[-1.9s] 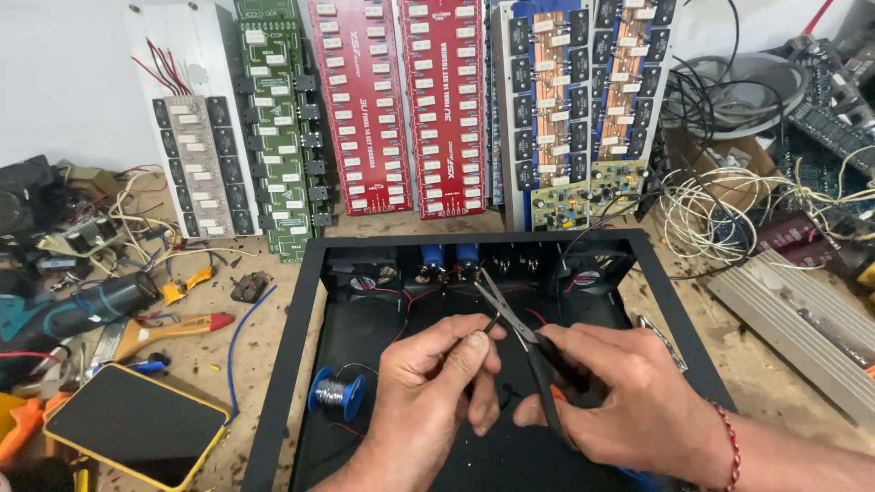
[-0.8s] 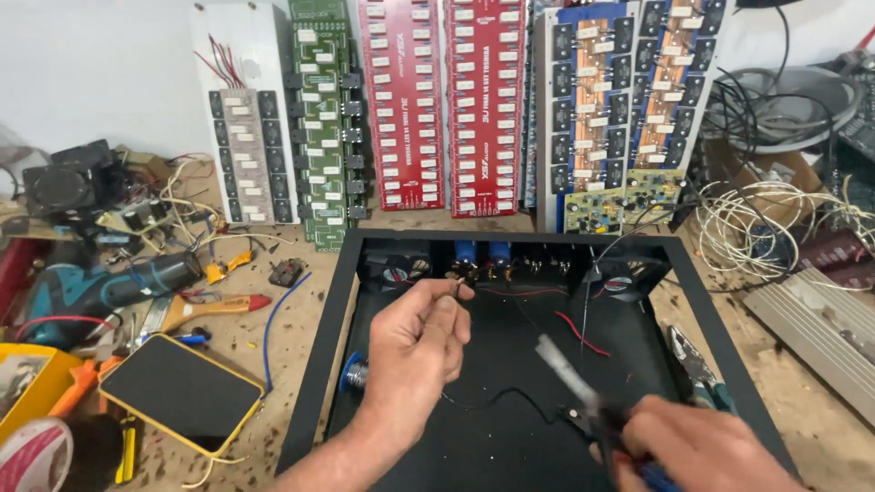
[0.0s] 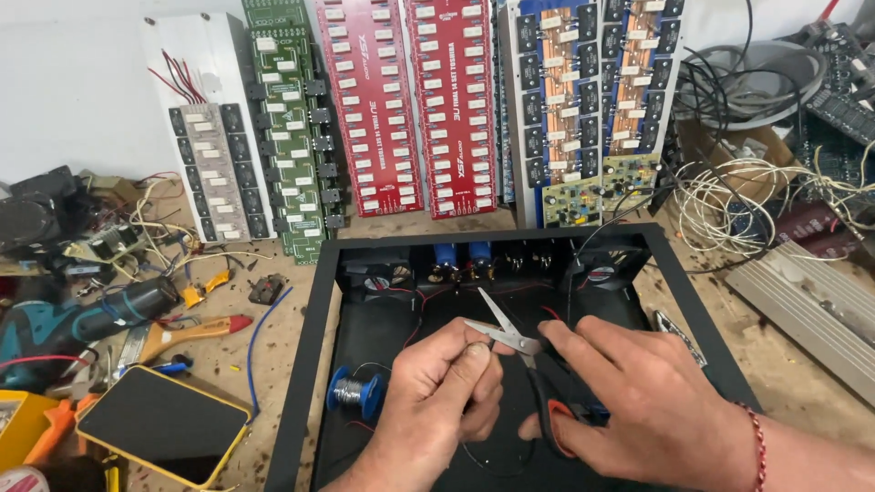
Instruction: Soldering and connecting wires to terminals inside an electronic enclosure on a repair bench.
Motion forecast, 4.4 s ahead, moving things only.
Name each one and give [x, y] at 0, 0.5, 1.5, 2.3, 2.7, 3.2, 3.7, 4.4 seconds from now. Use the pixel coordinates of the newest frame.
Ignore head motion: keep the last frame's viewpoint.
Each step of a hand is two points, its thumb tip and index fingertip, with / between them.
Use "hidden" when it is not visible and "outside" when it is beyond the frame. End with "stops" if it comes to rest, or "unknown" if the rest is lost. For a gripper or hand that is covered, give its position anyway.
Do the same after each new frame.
scissors with red and black handles: [533, 355] [535, 357] outside outside stops
thin black wire: [488, 346] [490, 348] [505, 344] [542, 382] [532, 373] [536, 382] [492, 404] [473, 474]
left hand: [485, 344]/[505, 359] [487, 347]/[511, 361] [491, 348]/[518, 342] [498, 385]/[528, 385] [497, 374]/[523, 371] [498, 383]/[529, 382] [490, 402]/[495, 418] [497, 472]/[524, 453]
right hand: [551, 406]/[549, 324] [557, 396]/[556, 333] outside [548, 371]/[595, 408] [569, 393]/[556, 357] [550, 377]/[570, 400] [615, 403]/[589, 394] [737, 455]/[693, 448]

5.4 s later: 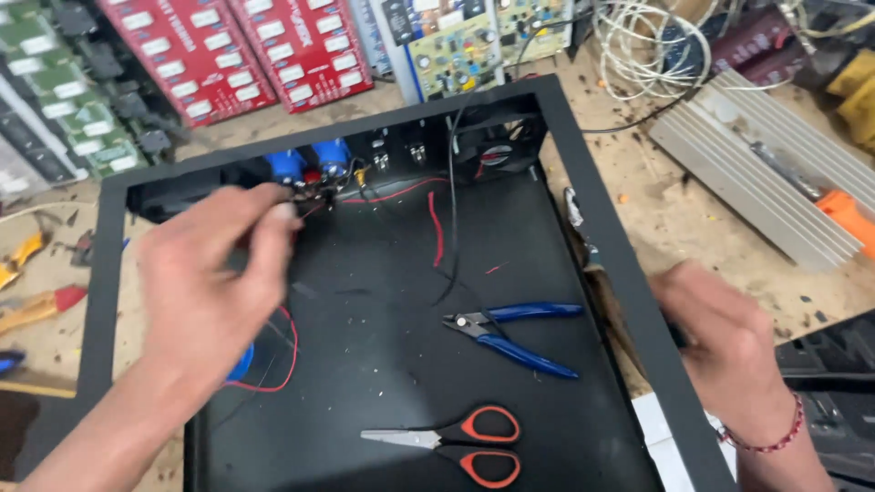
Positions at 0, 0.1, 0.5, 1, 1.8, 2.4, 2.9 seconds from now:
thin black wire: [301, 209] [331, 248] [415, 322] [410, 339] [403, 336] [394, 332] [382, 329]
combination pliers with worn teal handles: [585, 246] [585, 246] [589, 263] [599, 267] [459, 369] [416, 365] [400, 366]
left hand: [300, 216]/[307, 230] [339, 250]/[349, 258] [396, 321]/[406, 317] [385, 341]/[397, 345] [384, 330]/[400, 328] [389, 327]/[403, 328] [377, 329]/[384, 333]
right hand: [633, 316]/[628, 297] [683, 299]/[654, 274] [627, 343]/[636, 281] [659, 318]/[683, 330] [548, 337]/[543, 309] [515, 330]/[517, 298] [479, 362]/[530, 327]

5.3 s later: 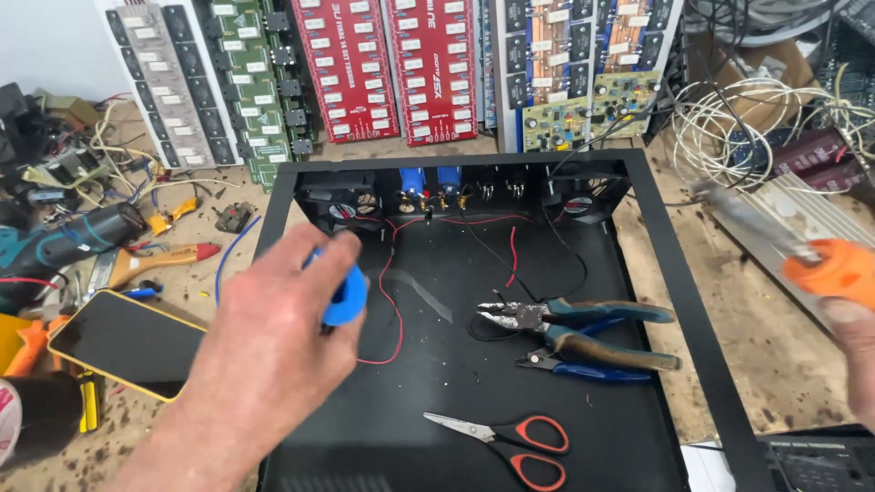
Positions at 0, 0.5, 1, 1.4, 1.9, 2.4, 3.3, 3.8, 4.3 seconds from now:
blue spool of solder wire: [338, 290] [473, 319] [463, 346] [456, 370] [391, 392] [393, 399] stops
orange-handled soldering iron: [824, 267] [597, 232] [566, 249] [626, 252] [668, 332] [649, 348] stops
left hand: [344, 295]/[360, 246] [454, 327]/[476, 333] [476, 346]/[530, 324] [508, 371]/[502, 377] [410, 383]/[441, 340] [397, 373]/[438, 338] stops
right hand: [833, 292]/[812, 250] [573, 277]/[583, 337] [561, 338]/[546, 332] [600, 318]/[596, 312] [699, 361]/[696, 302] [680, 374]/[674, 321] [675, 367]/[671, 316] [672, 370]/[671, 317] [679, 379]/[675, 321]

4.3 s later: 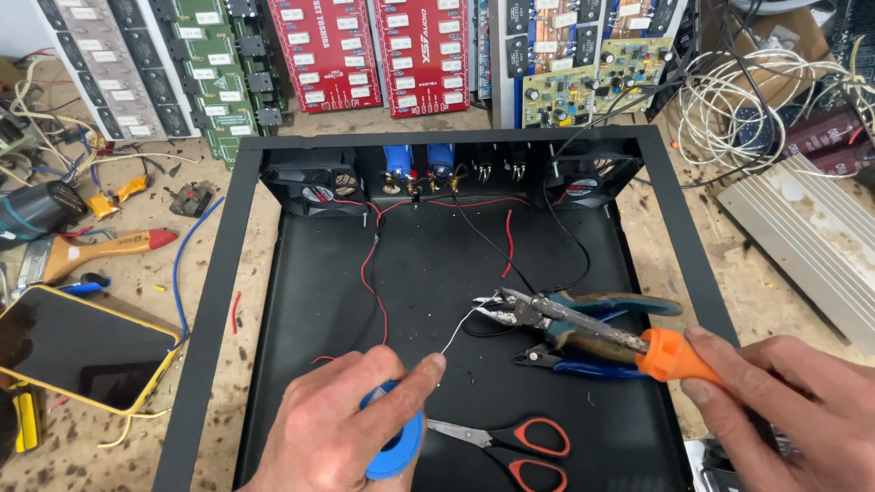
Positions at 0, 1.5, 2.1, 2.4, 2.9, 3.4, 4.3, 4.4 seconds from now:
blue spool of solder wire: [390, 435] [396, 423] [396, 424] [399, 422] [405, 414] [411, 410] [413, 394] [414, 395]
left hand: [391, 402]/[437, 361] [400, 411]/[439, 357] [405, 406]/[442, 355] [405, 407]/[441, 354] [410, 402]/[447, 349] [417, 398]/[451, 345] [410, 386]/[455, 337] [410, 386]/[455, 339]

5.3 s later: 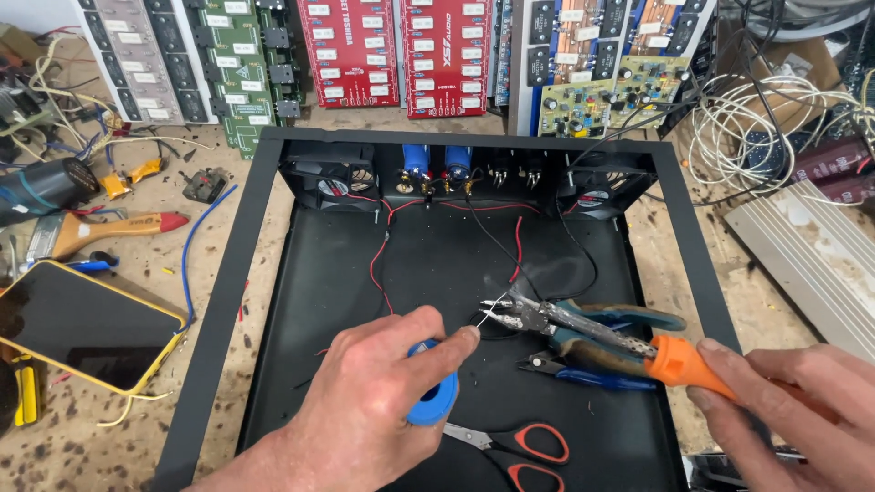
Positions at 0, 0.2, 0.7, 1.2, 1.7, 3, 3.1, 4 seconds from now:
blue spool of solder wire: [429, 387] [431, 383] [430, 376] [429, 370] [425, 360] [387, 283] [389, 283] [396, 284]
left hand: [431, 376]/[475, 333] [431, 372]/[476, 332] [432, 365]/[476, 329] [428, 373]/[475, 333] [432, 355]/[476, 328] [444, 293]/[459, 287] [446, 293]/[458, 290] [455, 295]/[467, 292]

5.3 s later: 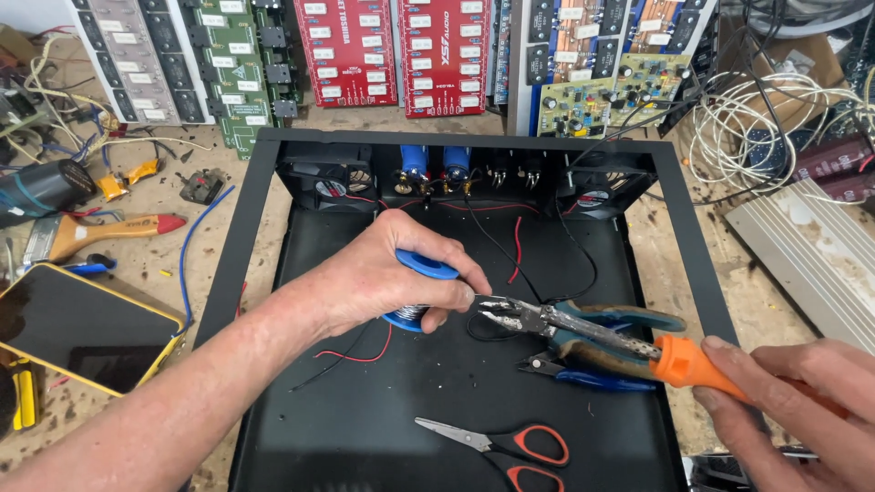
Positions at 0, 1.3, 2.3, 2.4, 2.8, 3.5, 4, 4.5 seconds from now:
thin black wire: [476, 332] [504, 336] [417, 254] [391, 261] [409, 242] [413, 229] [433, 213] [440, 194]
blue spool of solder wire: [416, 290] [385, 425] stops
orange-handled soldering iron: [677, 361] hidden [825, 286] [802, 239] [762, 160] [644, 147] [660, 162] [585, 205]
left hand: [472, 302]/[482, 300] [490, 340]/[492, 319] [409, 275]/[428, 288] [392, 286]/[402, 297] [407, 260]/[423, 258] [404, 241]/[416, 263] [411, 235]/[407, 252] [431, 215]/[441, 241]

